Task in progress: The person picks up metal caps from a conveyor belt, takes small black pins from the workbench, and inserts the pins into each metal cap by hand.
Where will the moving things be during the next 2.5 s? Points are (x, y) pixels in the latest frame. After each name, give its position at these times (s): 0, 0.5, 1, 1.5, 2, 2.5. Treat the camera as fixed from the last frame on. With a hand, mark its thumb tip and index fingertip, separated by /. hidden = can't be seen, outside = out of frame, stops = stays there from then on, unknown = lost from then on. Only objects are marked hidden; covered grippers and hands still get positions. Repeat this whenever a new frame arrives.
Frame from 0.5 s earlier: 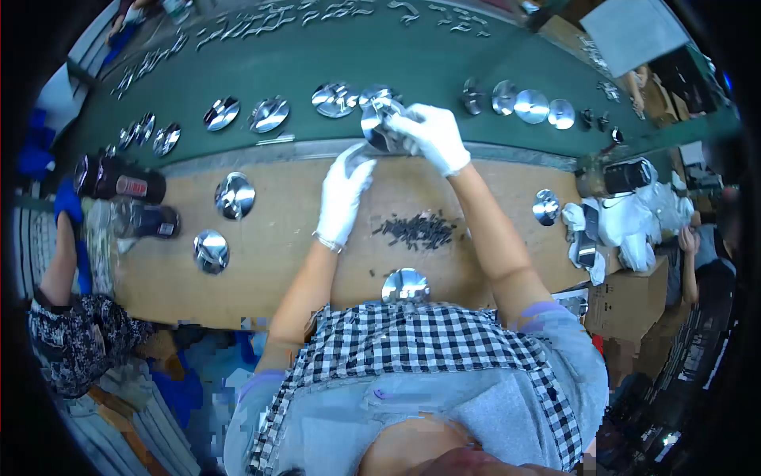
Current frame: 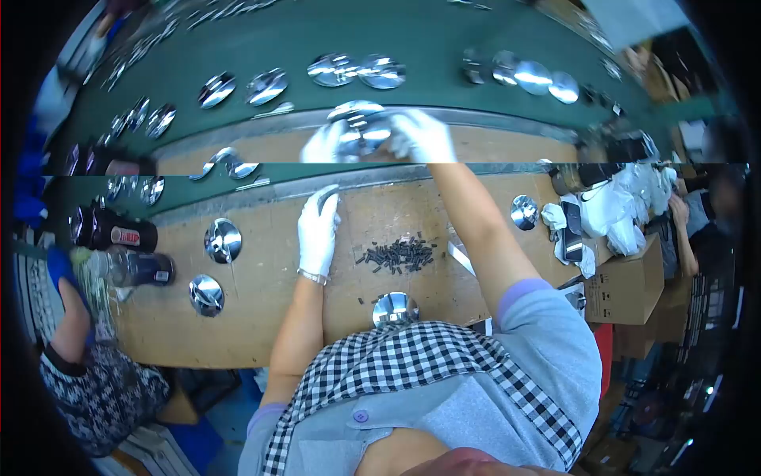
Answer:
shiny round metal cap: (360, 129) (370, 132) (364, 129) (355, 128) (370, 127) (347, 137)
right hand: (396, 119)/(389, 122) (396, 128)/(387, 136) (384, 141)/(375, 146) (380, 135)/(373, 146) (386, 132)/(381, 131) (387, 194)/(388, 187)

